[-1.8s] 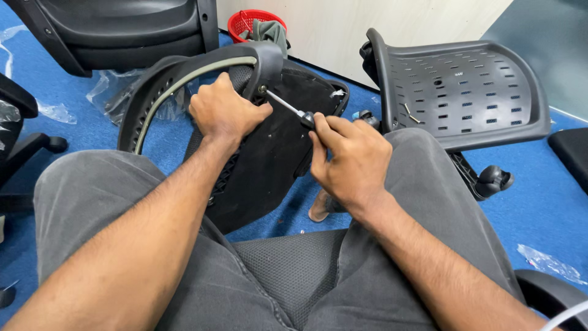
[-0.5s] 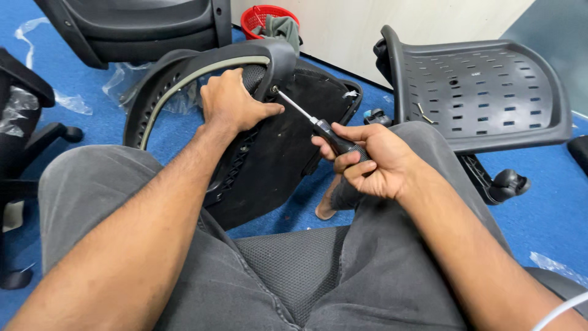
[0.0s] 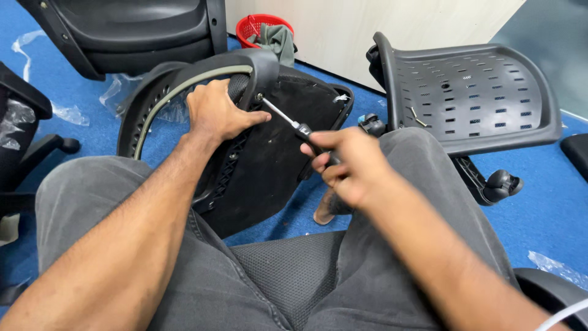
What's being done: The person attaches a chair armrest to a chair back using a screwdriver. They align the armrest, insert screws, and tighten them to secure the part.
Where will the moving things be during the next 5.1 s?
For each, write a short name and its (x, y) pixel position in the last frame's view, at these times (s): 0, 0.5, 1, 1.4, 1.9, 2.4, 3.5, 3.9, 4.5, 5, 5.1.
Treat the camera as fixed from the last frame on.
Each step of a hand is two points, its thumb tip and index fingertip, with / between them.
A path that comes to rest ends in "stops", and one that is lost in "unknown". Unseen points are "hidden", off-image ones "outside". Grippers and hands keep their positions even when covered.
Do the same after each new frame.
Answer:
black-handled screwdriver: (304, 132) (308, 120) (305, 135) (305, 128) (308, 129) (307, 133) (298, 129) (312, 124) (309, 130) stops
left hand: (266, 119)/(237, 91) (268, 115)/(236, 87) (268, 113)/(231, 87) (266, 114)/(235, 90) (266, 114)/(232, 87) (269, 113)/(236, 84) (263, 114)/(231, 83) (265, 111)/(232, 79) stops
right hand: (307, 137)/(305, 140) (321, 140)/(326, 139) (317, 141)/(313, 149) (314, 136)/(318, 140) (315, 143)/(324, 155) (325, 131)/(317, 146) (306, 142)/(307, 148) (324, 136)/(326, 136) (319, 144)/(317, 145) (317, 138)/(310, 144) (317, 140)/(316, 142)

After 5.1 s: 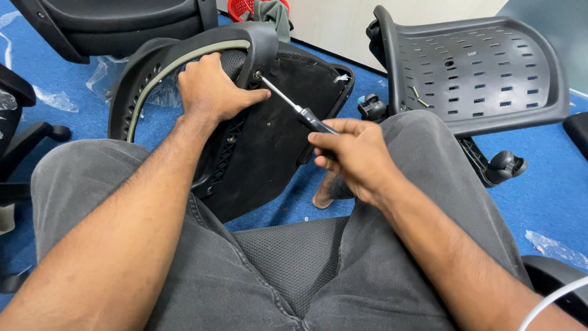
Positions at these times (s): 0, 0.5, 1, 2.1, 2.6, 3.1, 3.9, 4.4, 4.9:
black-handled screwdriver: (306, 116) (306, 113) (294, 121) (300, 114) (308, 113) (301, 115) (300, 112) (296, 111) (314, 114)
right hand: (318, 129)/(317, 131) (312, 134)/(315, 112) (305, 131)/(299, 135) (323, 128)/(327, 131) (331, 110)/(327, 128) (318, 112)/(306, 130) (319, 107)/(309, 125) (316, 111)/(320, 125) (331, 112)/(325, 131)

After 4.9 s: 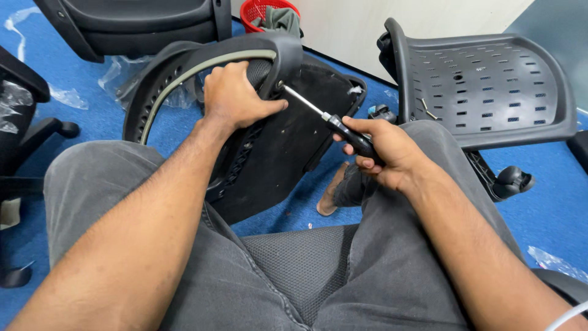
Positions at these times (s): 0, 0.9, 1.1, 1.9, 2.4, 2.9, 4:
black-handled screwdriver: (334, 123) (366, 119) (357, 122) (309, 151) (315, 165) (303, 185) (284, 214)
black chair seat with armrests: (261, 138) (207, 150) (206, 150) (166, 129) (179, 111) (172, 110) (171, 118)
left hand: (281, 105)/(251, 67) (137, 126)/(99, 135) (128, 122)/(94, 132) (161, 119)/(129, 142) (275, 156)/(255, 161) (265, 156)/(253, 157) (254, 104)/(258, 107)
right hand: (346, 120)/(339, 139) (363, 119)/(358, 122) (355, 119)/(350, 124) (306, 144)/(306, 157) (308, 172)/(316, 180) (301, 174)/(320, 171) (297, 104)/(296, 112)

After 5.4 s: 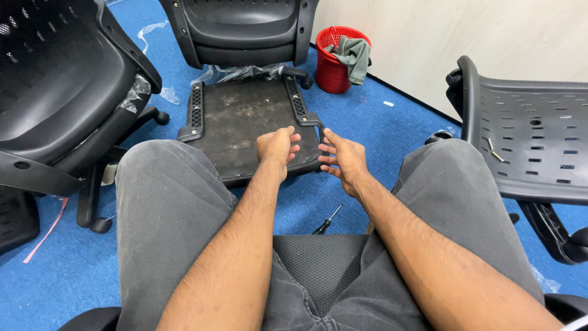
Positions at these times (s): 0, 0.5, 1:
left hand: (291, 129)/(293, 132) (306, 128)/(308, 132) (330, 128)/(330, 132)
right hand: (327, 131)/(323, 140) (338, 136)/(334, 146) (361, 140)/(354, 148)

